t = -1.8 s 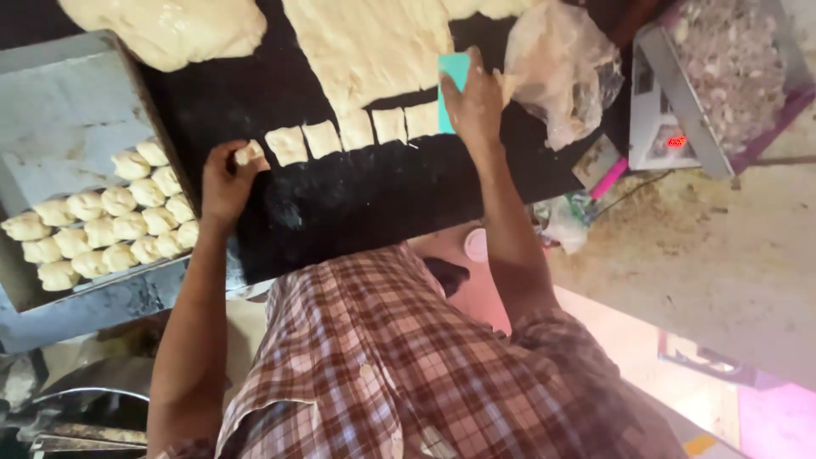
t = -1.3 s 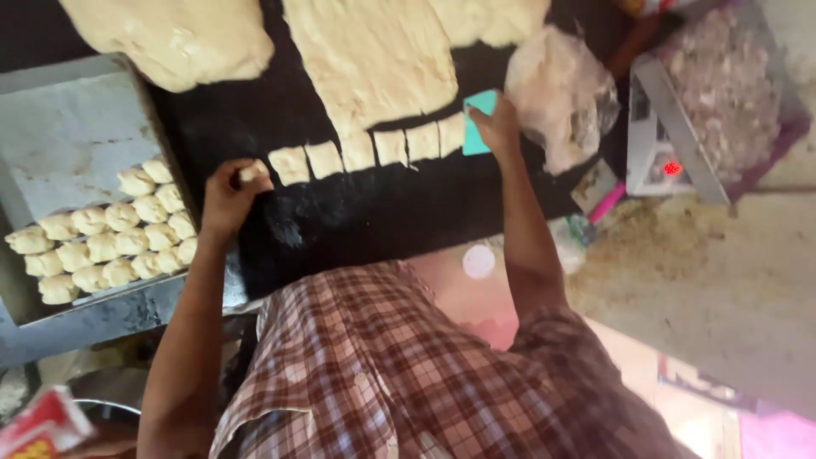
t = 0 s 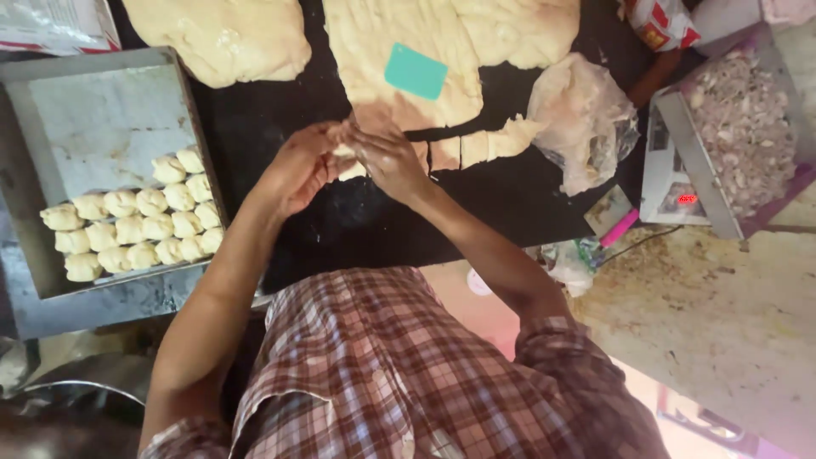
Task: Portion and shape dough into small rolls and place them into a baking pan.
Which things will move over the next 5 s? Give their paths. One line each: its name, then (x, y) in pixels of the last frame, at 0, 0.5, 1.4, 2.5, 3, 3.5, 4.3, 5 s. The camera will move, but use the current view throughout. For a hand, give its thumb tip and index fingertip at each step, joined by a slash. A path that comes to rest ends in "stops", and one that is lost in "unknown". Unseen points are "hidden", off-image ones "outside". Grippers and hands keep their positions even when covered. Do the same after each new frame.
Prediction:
red and white packet: (54, 26) (54, 26) hidden outside outside outside hidden hidden
small dough piece: (342, 143) (317, 116) (249, 152) (50, 109) stops
left hand: (340, 139)/(347, 134) (322, 121)/(317, 110) (256, 175)/(260, 136) outside outside outside outside outside
right hand: (356, 151)/(345, 135) (344, 150)/(344, 145) (258, 154)/(245, 127) (257, 136)/(257, 132) (266, 122)/(270, 118) (272, 112)/(276, 112) (281, 117)/(285, 115) (290, 128)/(295, 125)

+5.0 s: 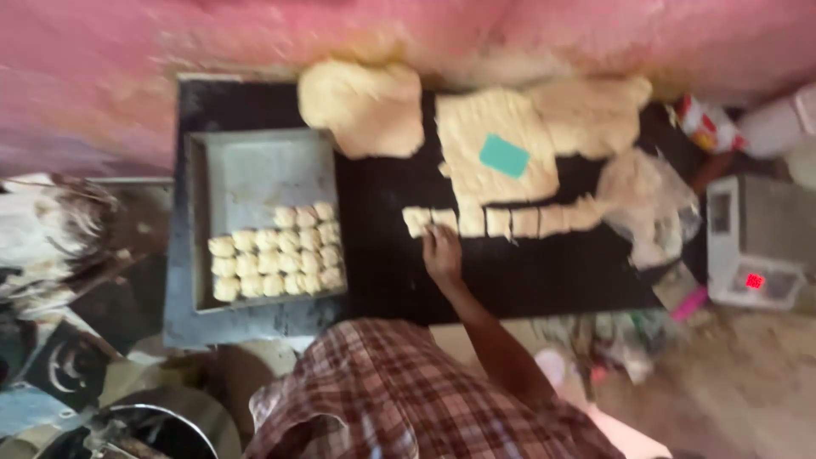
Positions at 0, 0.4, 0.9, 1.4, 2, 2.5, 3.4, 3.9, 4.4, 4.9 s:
small dough piece: (417, 221) (408, 206) (377, 207) (402, 209) (397, 220) (411, 229) (345, 225) (277, 205) (259, 222) (237, 242)
small dough piece: (444, 219) (444, 219) (444, 219) (444, 219) (444, 219) (444, 219) (444, 219) (444, 219) (444, 219) (384, 196)
tiny dough scrap: hidden hidden (419, 178) hidden hidden (416, 195) (416, 195) (416, 195) (416, 195) (414, 202)
left hand: (231, 175)/(221, 159) (377, 230)/(374, 205) (379, 212)/(374, 190) (395, 202)/(403, 195) (402, 227)/(404, 212) (400, 224)/(400, 218) (351, 224)/(352, 205) (294, 211)/(288, 180) (277, 198)/(277, 184) (374, 206)/(381, 186)
right hand: (425, 230)/(430, 227) (413, 215)/(406, 208) (426, 175)/(421, 175) (411, 237)/(402, 218) (408, 218)/(404, 202) (417, 229)/(414, 203) (356, 251)/(358, 223) (308, 209)/(303, 183) (343, 218)/(339, 210) (400, 204)/(404, 182)

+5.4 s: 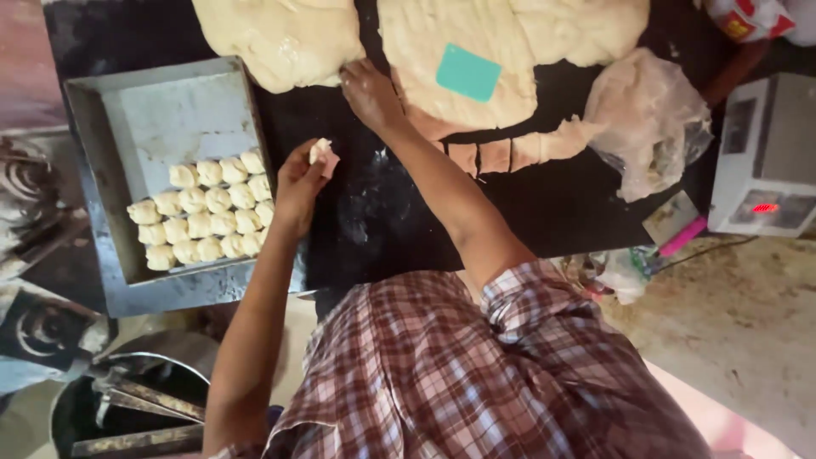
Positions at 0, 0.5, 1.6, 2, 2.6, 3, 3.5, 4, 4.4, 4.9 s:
small dough piece: (323, 154) (352, 147) (334, 181) (353, 160) (346, 144) (283, 170) (217, 179) (148, 189) stops
small dough piece: (408, 165) (408, 165) (408, 165) (408, 165) (408, 165) (408, 165) (408, 165) (437, 172) (443, 207) (385, 181)
left hand: (319, 156)/(317, 140) (352, 159)/(353, 129) (338, 177)/(340, 164) (358, 158)/(365, 146) (346, 146)/(346, 121) (296, 167)/(294, 143) (167, 162)/(160, 145) (327, 164)/(333, 136) (398, 170)/(394, 121) (372, 146)/(382, 123)
right hand: (345, 83)/(341, 75) (361, 151)/(360, 134) (352, 183)/(348, 168) (366, 183)/(363, 159) (364, 162)/(361, 153) (302, 195)/(291, 174) (213, 136)/(206, 125) (439, 171)/(430, 158) (415, 157)/(403, 149) (396, 178)/(392, 159)

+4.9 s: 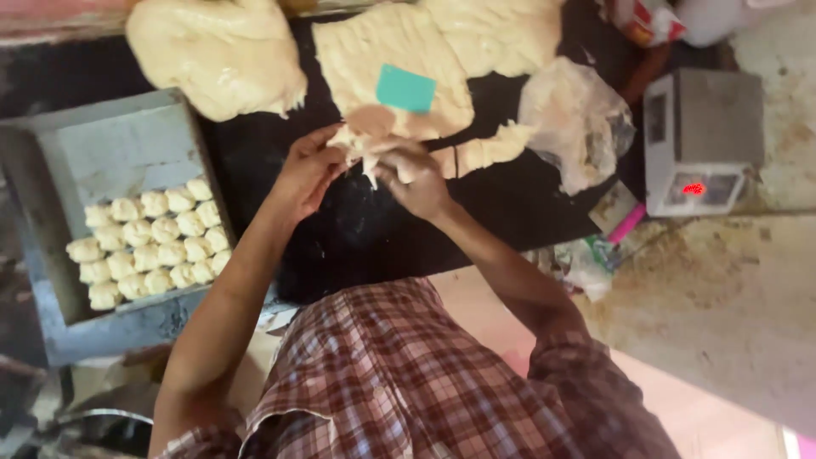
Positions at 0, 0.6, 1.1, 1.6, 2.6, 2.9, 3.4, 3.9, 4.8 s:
small dough piece: (351, 143) (343, 155) (321, 151) (254, 174) (94, 230) stops
small dough piece: (414, 164) (414, 164) (414, 164) (414, 164) (374, 194) (335, 173) (350, 174) (344, 174) (291, 163)
left hand: (339, 148)/(346, 125) (342, 164)/(352, 140) (320, 157)/(336, 133) (126, 206)/(83, 190) (333, 221)/(334, 184) (329, 171)/(333, 158) (346, 174)/(352, 157) (342, 161)/(352, 148) (307, 164)/(300, 140)
right hand: (365, 174)/(359, 156) (356, 149)/(354, 127) (338, 138)/(332, 122) (190, 213)/(158, 181) (382, 187)/(372, 179) (375, 167)/(380, 144) (362, 171)/(369, 148) (358, 155)/(359, 141) (321, 188)/(313, 172)

